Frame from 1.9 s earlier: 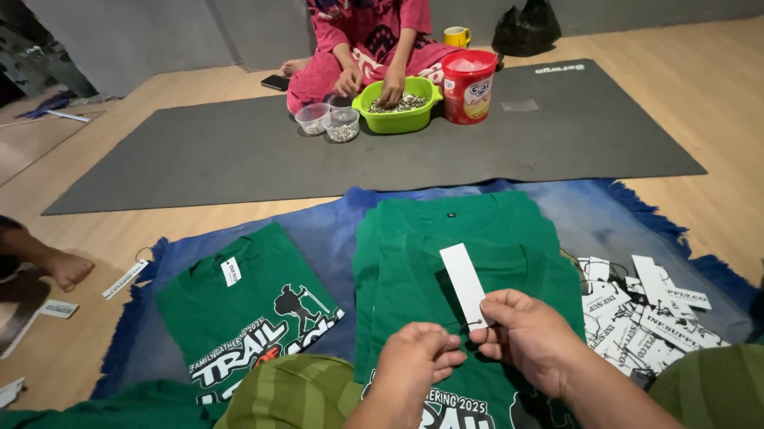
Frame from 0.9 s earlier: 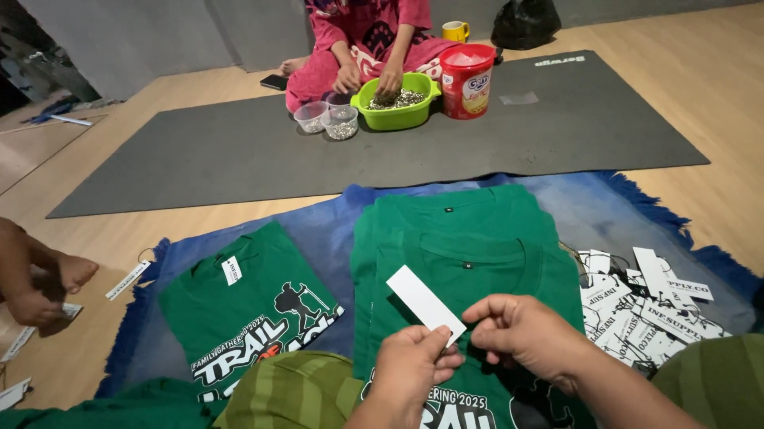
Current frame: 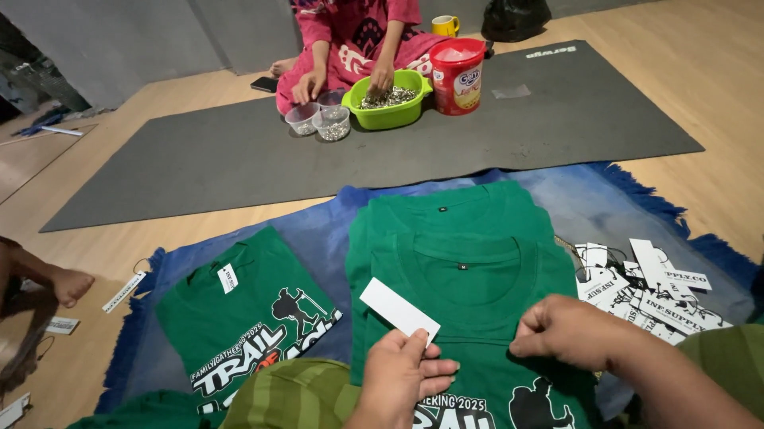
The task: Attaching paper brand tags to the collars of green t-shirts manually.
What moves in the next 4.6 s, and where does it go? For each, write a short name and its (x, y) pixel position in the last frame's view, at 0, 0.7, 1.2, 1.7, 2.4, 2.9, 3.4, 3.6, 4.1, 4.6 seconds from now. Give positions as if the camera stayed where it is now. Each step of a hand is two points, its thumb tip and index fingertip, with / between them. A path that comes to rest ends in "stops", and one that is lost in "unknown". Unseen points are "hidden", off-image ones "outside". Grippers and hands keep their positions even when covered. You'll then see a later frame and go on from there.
white paper brand tag: (399, 311) (425, 315) (474, 368) stops
green printed t-shirt: (475, 348) (475, 348) (475, 348) (489, 368) (483, 361) (489, 366) stops
black tag string: (475, 341) (494, 348) (508, 257) (489, 276) (485, 282) stops
left hand: (422, 332)/(429, 343) (439, 345)/(443, 351) (464, 306)/(470, 302) (459, 269)/(465, 274) (465, 271)/(466, 277) (464, 283)/(463, 271) (477, 292)/(478, 281) stops
right hand: (515, 346)/(529, 355) (519, 287)/(507, 291) (499, 280)/(499, 281) (490, 284)/(485, 285) (491, 291)/(485, 288) (492, 285)/(487, 282) (494, 284)/(487, 280) (492, 288)/(485, 284) stops

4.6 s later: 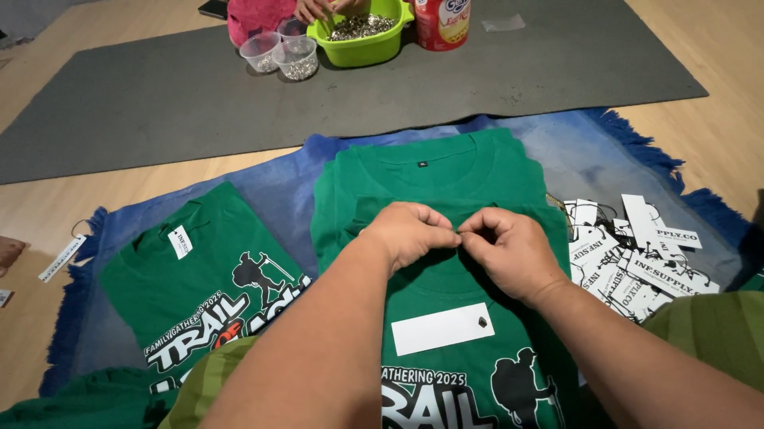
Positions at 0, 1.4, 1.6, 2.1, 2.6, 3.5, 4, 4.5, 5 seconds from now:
black tag string: (458, 237) (454, 241) (452, 242) (448, 239) (444, 238) (441, 235) (447, 242) stops
left hand: (454, 241)/(448, 231) (449, 248)/(449, 228) (450, 248)/(448, 228) (449, 248)/(447, 229) (446, 244)/(447, 229) (441, 238)/(441, 226) (439, 250)/(439, 249) (440, 247)/(440, 255) (434, 237)/(440, 246)
right hand: (467, 243)/(461, 238) (465, 247)/(461, 237) (462, 249)/(457, 240) (455, 247)/(453, 242) (449, 251)/(442, 229) (445, 245)/(443, 239) (456, 234)/(456, 244) (452, 237)/(455, 251) (454, 242)/(454, 247)

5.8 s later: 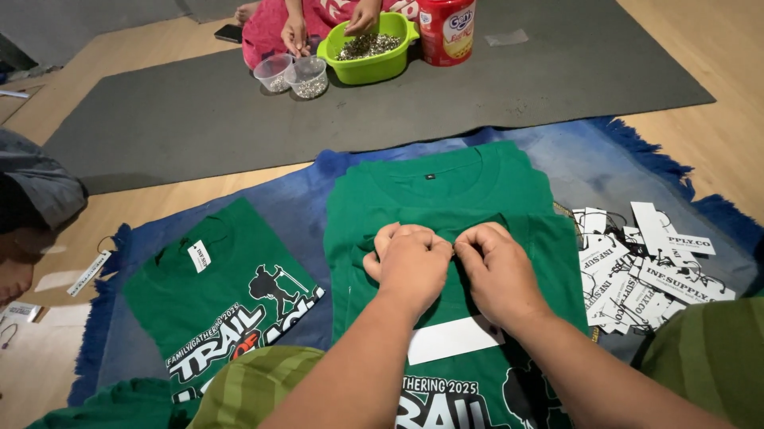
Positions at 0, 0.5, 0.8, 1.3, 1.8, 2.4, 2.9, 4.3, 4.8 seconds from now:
white paper brand tag: (454, 340) (454, 340) (454, 340) (454, 340) (454, 340) (454, 340) (454, 340) (454, 340) (422, 292)
green printed t-shirt: (468, 336) (468, 335) (467, 335) (469, 335) (468, 336) (470, 335) (469, 334) (454, 320) (454, 320)
black tag string: (454, 247) (457, 246) (458, 246) (458, 242) (457, 243) (460, 242) (460, 242) (403, 259) (404, 257)
left hand: (441, 247)/(448, 257) (445, 246)/(449, 257) (445, 249)/(451, 254) (441, 244)/(452, 252) (443, 244)/(450, 256) (448, 242)/(452, 255) (453, 242)/(451, 258) (340, 271)/(335, 272) (372, 285)/(370, 292)
right hand: (460, 249)/(459, 255) (463, 242)/(464, 253) (465, 240)/(466, 251) (464, 245)/(460, 252) (465, 245)/(462, 251) (466, 244)/(462, 249) (468, 244)/(465, 248) (510, 249)/(507, 244) (408, 284)/(452, 284)

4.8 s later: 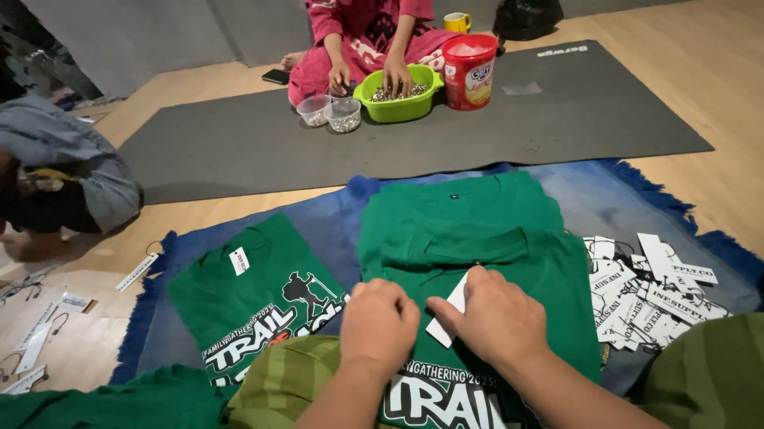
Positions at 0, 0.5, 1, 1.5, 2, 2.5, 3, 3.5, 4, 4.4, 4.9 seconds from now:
white paper brand tag: (452, 310) (508, 308) (489, 304) (483, 300) (483, 300) (489, 305) (506, 307) (509, 308) (504, 304) (496, 305) (497, 304)
black tag string: (436, 278) (464, 285) (472, 299) (466, 314) (466, 314) (468, 283) (472, 283) (478, 291) (475, 290) (468, 280) (470, 278)
left hand: (405, 303)/(402, 310) (441, 311)/(436, 318) (465, 357)/(455, 364) (425, 260)/(427, 251) (412, 266)/(411, 266) (471, 302)/(454, 291) (460, 309)/(456, 310) (469, 284)/(463, 293) (469, 289)/(468, 299) (479, 303)/(478, 313) (480, 311)/(484, 321)
right hand: (438, 303)/(479, 305) (519, 291)/(512, 277) (511, 290)/(503, 287) (506, 259)/(500, 249) (512, 258)/(500, 255) (503, 287)/(504, 291) (512, 286)/(514, 296) (513, 285)/(508, 291) (509, 283)/(502, 290) (505, 292)/(487, 283) (496, 288)/(485, 281)

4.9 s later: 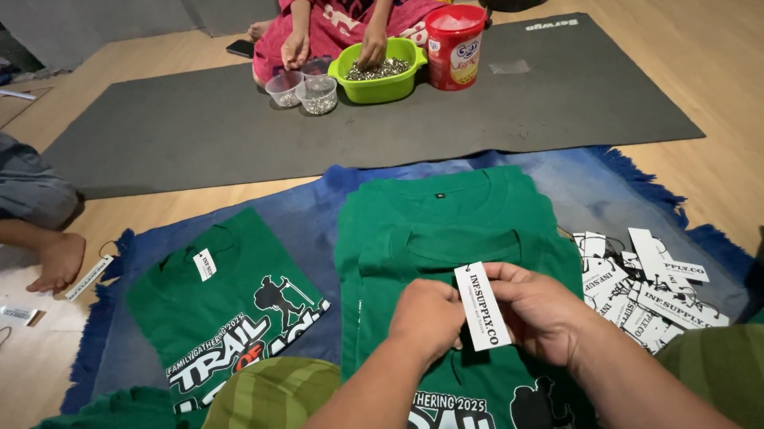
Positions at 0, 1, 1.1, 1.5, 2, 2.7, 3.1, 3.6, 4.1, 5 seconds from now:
white paper brand tag: (482, 306) (469, 311) (461, 314) (461, 317) (470, 295) (467, 272) (471, 270) (480, 277) (476, 275) (479, 286)
black tag string: (455, 281) hidden hidden hidden (493, 321) (487, 315) (496, 322) (494, 331) (482, 291) (470, 265)
left hand: (464, 312)/(468, 322) (468, 277)/(464, 289) (462, 278)/(458, 284) (453, 279)/(459, 289) (440, 316)/(443, 313) (455, 331)/(451, 328) (455, 305)/(452, 302) (453, 316)/(452, 308) (459, 313)/(457, 314) (398, 256)/(393, 243)
right hand: (481, 286)/(469, 277) (480, 293)/(468, 294) (484, 303)/(469, 293) (483, 292)/(481, 296) (495, 273)/(497, 291) (490, 256)/(485, 260) (487, 269)/(493, 278) (483, 317)/(511, 328) (476, 273)/(476, 280) (510, 250)/(509, 241)

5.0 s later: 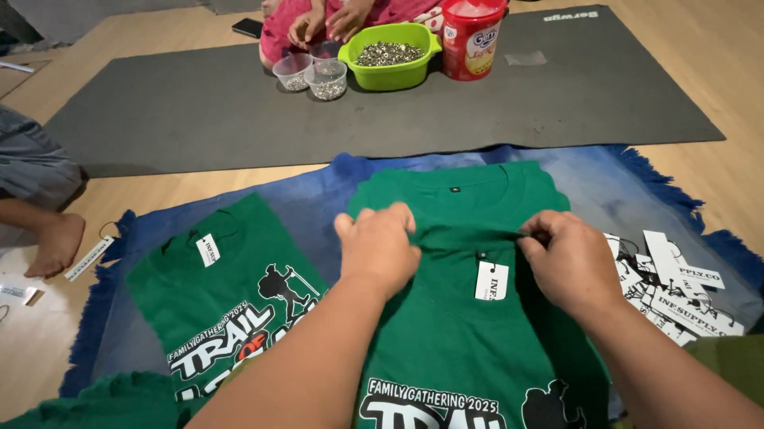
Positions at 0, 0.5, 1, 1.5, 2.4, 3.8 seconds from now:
white paper brand tag: (492, 281) (492, 281) (496, 273) (479, 252) (357, 216) (187, 255)
green printed t-shirt: (477, 331) (485, 338) (486, 322) (481, 307) (375, 286) (227, 299)
black tag string: (483, 256) (483, 256) (491, 255) (473, 233) hidden hidden
left hand: (410, 249)/(405, 235) (399, 252)/(400, 238) (400, 272)/(389, 254) (404, 285)/(389, 278) (302, 264)/(305, 256) (226, 378)/(236, 367)
right hand: (527, 248)/(525, 238) (555, 264)/(562, 239) (578, 277)/(583, 263) (570, 307)/(559, 251) (423, 265)/(405, 229) (315, 345)/(290, 324)

